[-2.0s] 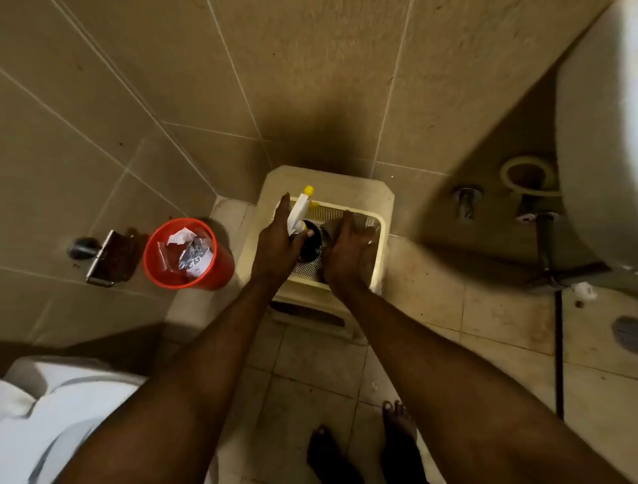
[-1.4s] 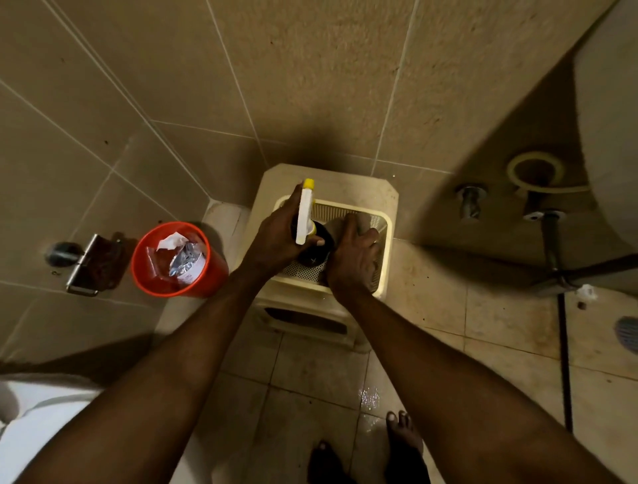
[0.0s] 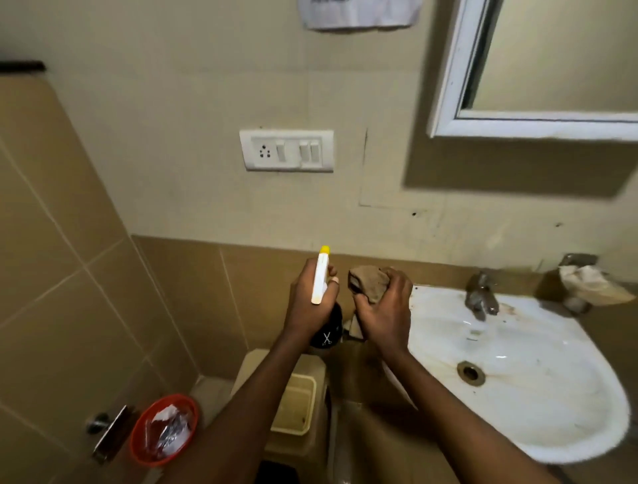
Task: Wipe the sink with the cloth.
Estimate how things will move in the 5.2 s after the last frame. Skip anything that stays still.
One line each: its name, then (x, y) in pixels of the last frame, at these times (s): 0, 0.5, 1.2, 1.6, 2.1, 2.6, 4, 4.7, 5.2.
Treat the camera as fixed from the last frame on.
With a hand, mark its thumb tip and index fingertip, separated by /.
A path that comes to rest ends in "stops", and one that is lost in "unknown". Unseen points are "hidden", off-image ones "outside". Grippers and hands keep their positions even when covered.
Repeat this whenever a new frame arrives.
black spray bottle with white and yellow nozzle: (325, 314) (538, 295) (548, 317) (531, 362) (522, 370) (508, 364) (507, 358) (496, 362) (490, 363)
brown cloth: (367, 288) (593, 247) (598, 264) (579, 333) (571, 341) (544, 323) (515, 314) (507, 307) (501, 312)
left hand: (333, 279)/(333, 274) (558, 243)/(553, 237) (564, 275)/(560, 271) (539, 328)/(532, 326) (528, 336)/(521, 343) (513, 332)/(509, 335) (514, 323)/(505, 333) (504, 329)/(500, 335) (493, 329)/(489, 334)
right hand: (357, 293)/(382, 273) (578, 247)/(620, 225) (592, 264)/(626, 247) (575, 335)/(585, 317) (565, 347)/(579, 329) (538, 324)/(549, 308) (509, 318)/(500, 297) (501, 309)/(493, 295) (495, 312)/(487, 301)

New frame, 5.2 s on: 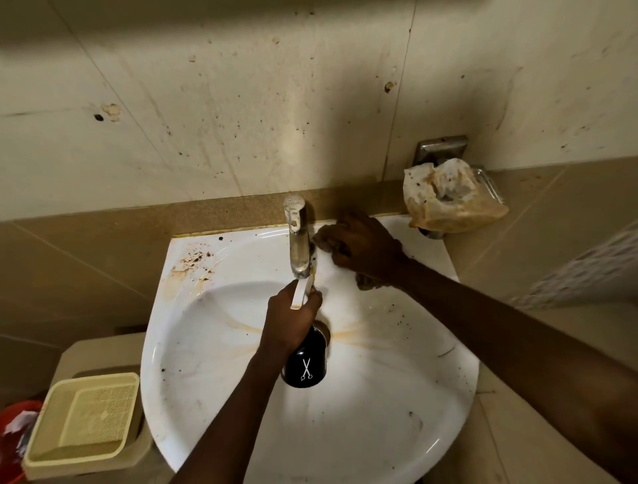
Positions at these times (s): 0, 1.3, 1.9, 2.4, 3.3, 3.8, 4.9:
black spray bottle with white and yellow nozzle: (306, 347) (313, 349) (320, 350) (353, 367) (339, 367) (345, 369) (358, 392)
brown cloth: (345, 248) (349, 250) (372, 249) (398, 249) (415, 274) (399, 257) (408, 278)
left hand: (315, 291)/(314, 297) (326, 295)/(329, 299) (331, 295)/(334, 302) (390, 320)/(383, 327) (380, 325)/(380, 329) (392, 332)/(388, 333) (417, 360)/(412, 352)
right hand: (335, 252)/(326, 236) (327, 248)/(317, 239) (359, 251)/(343, 238) (389, 258)/(371, 228) (411, 282)/(395, 260) (391, 263)/(375, 240) (417, 285)/(407, 270)

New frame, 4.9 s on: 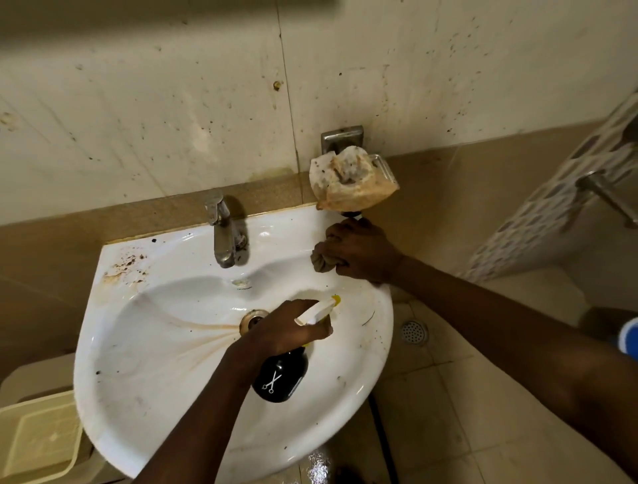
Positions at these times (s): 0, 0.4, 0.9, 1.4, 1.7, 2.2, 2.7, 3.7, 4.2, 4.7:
black spray bottle with white and yellow nozzle: (284, 363) (266, 369) (261, 376) (264, 390) (252, 393) (258, 415) (247, 419) (239, 414) (228, 452) outside
brown cloth: (334, 258) (346, 278) (346, 275) (350, 280) (351, 303) (353, 282) (365, 322) (358, 354) (368, 336) (360, 356)
left hand: (335, 327)/(333, 322) (321, 335)/(320, 332) (310, 335)/(300, 341) (328, 359)/(318, 359) (314, 363)/(300, 367) (323, 380)/(312, 387) (313, 389)/(306, 390) (294, 377)/(284, 383) (299, 433)/(295, 410) (236, 471)/(227, 470)
right hand: (341, 264)/(332, 251) (339, 276)/(342, 277) (336, 278)/(335, 273) (346, 281)/(350, 283) (346, 306)/(348, 299) (346, 286)/(351, 279) (350, 322)/(356, 318) (336, 354)/(345, 344) (346, 334)/(358, 327) (337, 348)/(346, 342)

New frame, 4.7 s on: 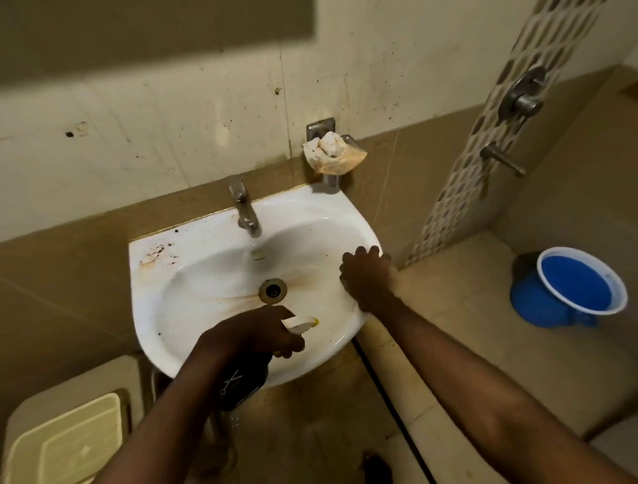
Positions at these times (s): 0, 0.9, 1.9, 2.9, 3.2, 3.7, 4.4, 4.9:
black spray bottle with white and yellow nozzle: (248, 371) (266, 334) (273, 331) (236, 369) (226, 401) (205, 421) (170, 448) (143, 451)
brown cloth: (365, 277) (356, 244) (360, 259) (345, 328) (334, 327) (342, 318) (291, 353) (271, 360)
left hand: (306, 345)/(299, 346) (306, 297)/(296, 298) (317, 308)/(309, 309) (295, 350)/(286, 348) (291, 374)/(282, 371) (267, 385)/(253, 393) (233, 404)/(231, 403) (207, 404)/(203, 404)
right hand: (347, 276)/(353, 271) (347, 252)/(349, 244) (340, 265)/(344, 259) (317, 316)/(326, 305) (314, 323)/(323, 317) (315, 309)/(325, 306) (256, 348)/(272, 345) (242, 348)/(259, 347)

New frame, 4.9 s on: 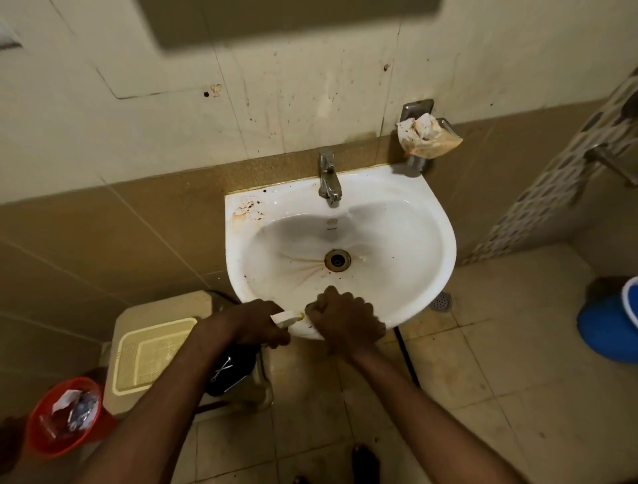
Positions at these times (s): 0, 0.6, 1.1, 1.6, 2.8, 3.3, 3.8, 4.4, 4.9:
black spray bottle with white and yellow nozzle: (237, 360) (214, 351) (171, 341) (163, 313) (165, 282) (164, 237) (167, 209) (184, 198) (199, 192)
brown cloth: (339, 317) (349, 310) (294, 307) (290, 317) (263, 309) (237, 283) (229, 247) (240, 224) (257, 215)
left hand: (286, 339)/(284, 338) (266, 340)/(266, 337) (221, 328)/(227, 328) (214, 300)/(211, 296) (219, 267)/(226, 264) (207, 230)/(203, 238) (211, 203)/(212, 211) (233, 187)/(243, 181) (245, 183)/(247, 181)
right hand: (317, 302)/(330, 304) (339, 306)/(349, 313) (283, 301)/(296, 309) (281, 329)/(279, 302) (250, 309)/(253, 289) (224, 285)/(236, 265) (219, 236)/(231, 224) (235, 204)/(239, 206) (258, 192)/(265, 195)

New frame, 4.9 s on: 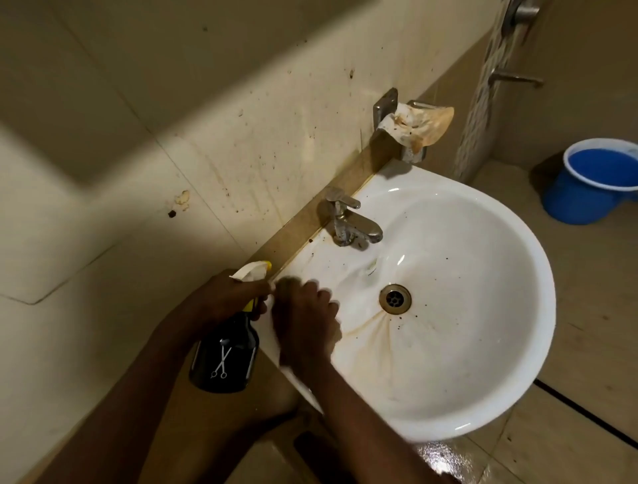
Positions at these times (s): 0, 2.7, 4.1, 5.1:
black spray bottle with white and yellow nozzle: (227, 341) (285, 332) outside (422, 462)
brown cloth: (302, 314) (345, 258) (398, 386) (493, 326)
left hand: (277, 289)/(272, 285) (315, 290)/(314, 300) (401, 411)/(411, 419) (452, 397)/(448, 400)
right hand: (286, 288)/(293, 284) (318, 255)/(315, 247) (385, 405)/(360, 397) (499, 329)/(483, 341)

